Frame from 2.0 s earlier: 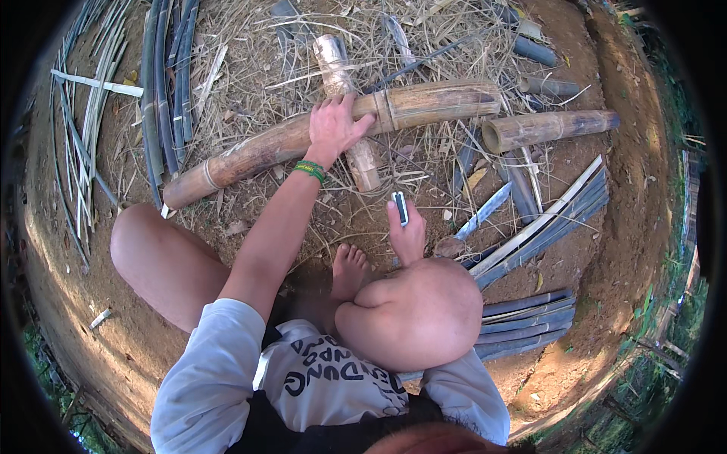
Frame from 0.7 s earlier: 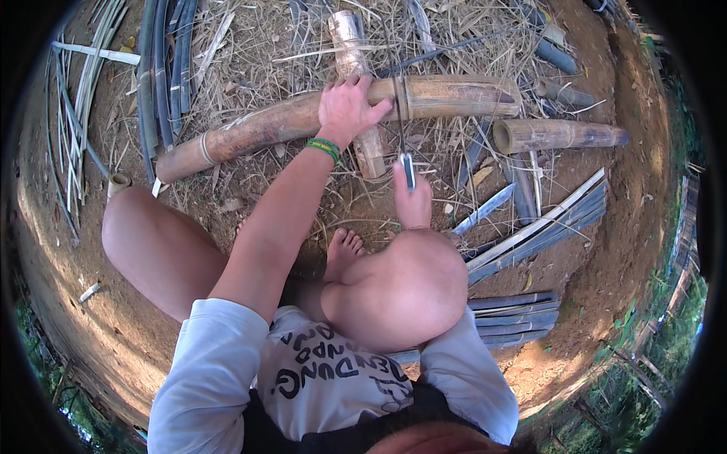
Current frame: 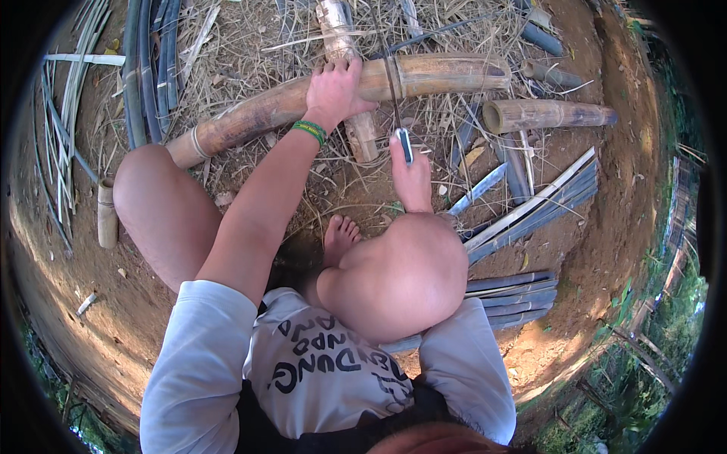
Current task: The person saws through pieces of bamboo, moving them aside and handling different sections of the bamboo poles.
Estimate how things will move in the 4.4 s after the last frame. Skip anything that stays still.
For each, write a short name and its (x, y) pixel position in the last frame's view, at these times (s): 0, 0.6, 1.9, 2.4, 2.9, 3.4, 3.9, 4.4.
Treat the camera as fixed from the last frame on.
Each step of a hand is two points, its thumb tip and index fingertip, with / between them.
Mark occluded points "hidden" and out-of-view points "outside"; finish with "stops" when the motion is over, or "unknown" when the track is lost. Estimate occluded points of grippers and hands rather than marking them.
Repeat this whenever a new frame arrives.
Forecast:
hand saw with green and white handle: (398, 116) (407, 140) (410, 143) (412, 151) (411, 155) (410, 147) stops
right hand: (393, 140)/(395, 158) (399, 167)/(404, 188) (402, 165)/(403, 184) (405, 175)/(405, 196) (409, 185)/(404, 200) (403, 174)/(405, 192) (403, 174)/(406, 190) (400, 183)/(401, 198)

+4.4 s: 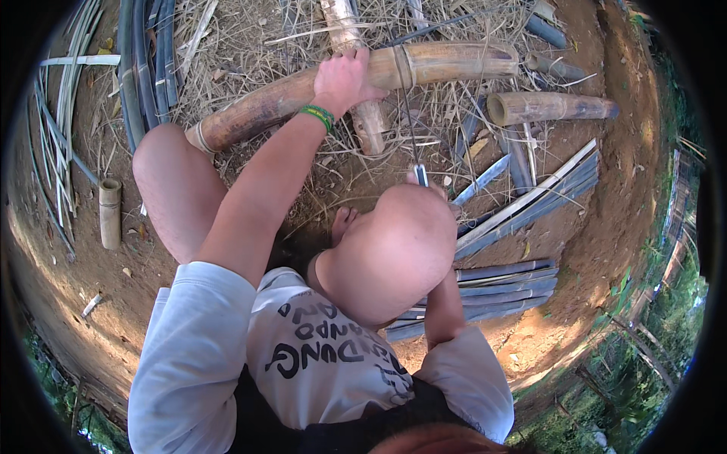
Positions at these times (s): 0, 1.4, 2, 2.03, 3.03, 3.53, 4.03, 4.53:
hand saw with green and white handle: (413, 143) (421, 144) (418, 131) (415, 115) (408, 84) (406, 77) (406, 73) (407, 67)
right hand: (408, 177)/(408, 191) (413, 179)/(415, 195) (409, 158)/(415, 176) (407, 140)/(413, 159) (405, 111)/(411, 135) (403, 106)/(410, 127) (403, 102)/(410, 124) (402, 94)/(410, 117)

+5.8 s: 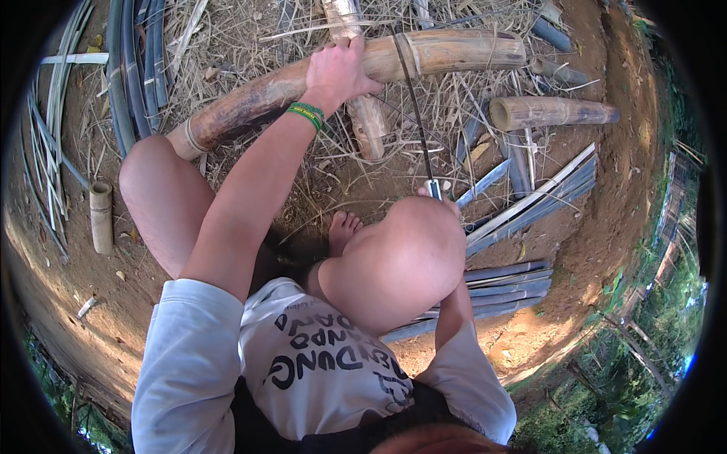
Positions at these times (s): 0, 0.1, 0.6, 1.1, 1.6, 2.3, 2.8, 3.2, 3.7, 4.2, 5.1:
long thick bamboo pole: (338, 68) (330, 68) (335, 69) (330, 64) (339, 62) (339, 56) (329, 67) (324, 82) stops
hand saw with green and white handle: (427, 157) (421, 154) (428, 152) (416, 119) (420, 150) (395, 75) (399, 119) (427, 131) (404, 114) (400, 79) (401, 91)
left hand: (374, 85)/(349, 45) (374, 85)/(349, 46) (377, 84)/(353, 45) (375, 83)/(348, 41) (373, 88)/(348, 43) (371, 82)/(342, 40) (354, 89)/(343, 43) (365, 102)/(347, 48) (373, 95)/(347, 49) stops
right hand: (415, 181)/(417, 195) (415, 181)/(418, 196) (415, 171)/(419, 188) (411, 153)/(417, 171) (412, 166)/(415, 184) (392, 98)/(395, 118) (388, 145)/(385, 158) (422, 166)/(421, 169) (403, 137)/(405, 143) (397, 107)/(399, 118) (400, 122)/(402, 132)

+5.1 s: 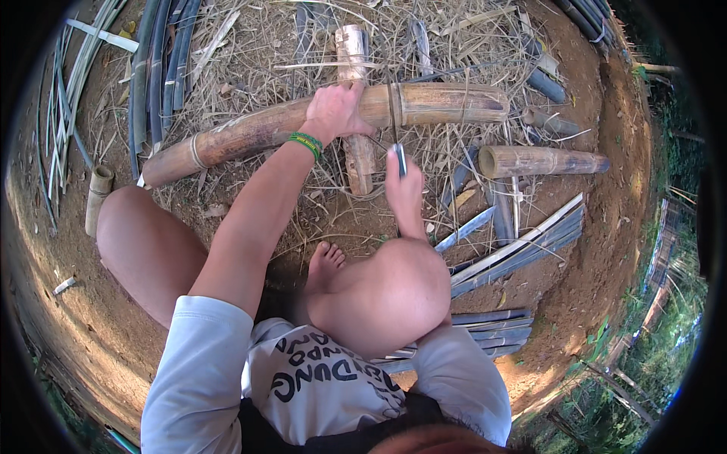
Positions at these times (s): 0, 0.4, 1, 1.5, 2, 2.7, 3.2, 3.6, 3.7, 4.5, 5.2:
hand saw with green and white handle: (396, 134) (398, 160) (395, 115) (395, 112) (394, 130) (400, 180) (398, 156) (403, 172) (397, 122) (398, 163) (400, 177)
right hand: (392, 162)/(393, 172) (393, 189)/(395, 197) (388, 139)/(390, 151) (386, 135)/(388, 149) (390, 157)/(391, 169) (392, 197)/(394, 208) (394, 180)/(397, 195) (395, 186)/(395, 198) (389, 148)/(394, 162) (392, 185)/(392, 197) (390, 189)/(392, 204)

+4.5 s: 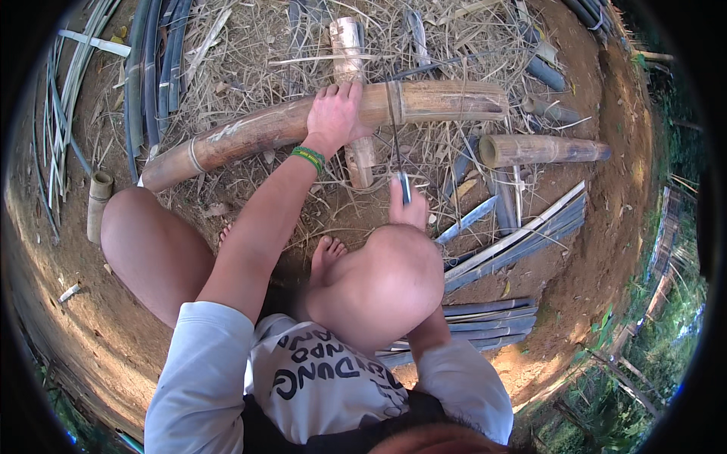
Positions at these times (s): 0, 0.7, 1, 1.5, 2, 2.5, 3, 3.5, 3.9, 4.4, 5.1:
hand saw with green and white handle: (399, 155) (401, 170) (396, 115) (392, 117) (394, 140) (401, 177) (403, 173) (397, 133) (400, 156) (397, 129) (392, 126)
right hand: (393, 178)/(394, 190) (391, 183)/(394, 197) (388, 134)/(392, 150) (385, 143)/(389, 159) (388, 161)/(390, 173) (395, 190)/(394, 202) (395, 183)/(396, 198) (391, 155)/(395, 172) (393, 175)/(398, 190) (390, 150)/(394, 166) (389, 145)/(393, 159)

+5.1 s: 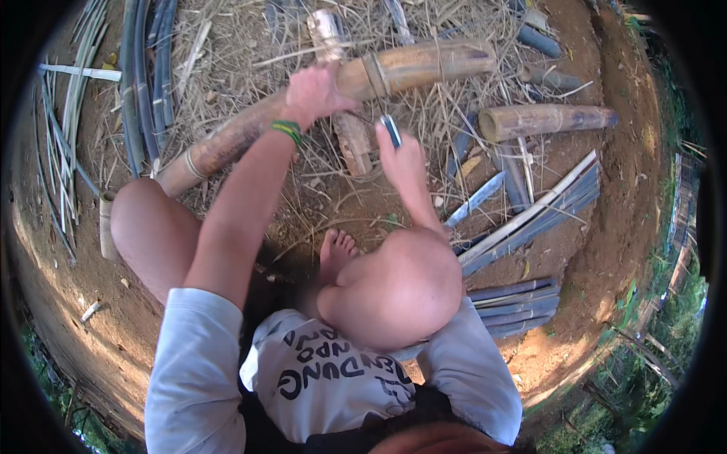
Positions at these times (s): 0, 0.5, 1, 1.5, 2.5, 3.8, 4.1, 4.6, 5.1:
hand saw with green and white handle: (382, 109) (385, 124) (406, 160) (402, 152) (450, 115) (392, 142) (392, 138) (398, 167) (406, 183)
left hand: (359, 106)/(335, 69) (355, 109)/(330, 70) (363, 112)/(343, 72) (357, 110)/(336, 73) (358, 105)/(334, 59) (343, 119)/(333, 78) stops
right hand: (380, 128)/(388, 143) (383, 146)/(392, 160) (403, 177)/(407, 192) (398, 179)/(402, 196) (438, 149)/(425, 164) (388, 163)/(397, 180) (387, 163)/(395, 180) (395, 191)/(400, 206) (402, 203)/(404, 217)

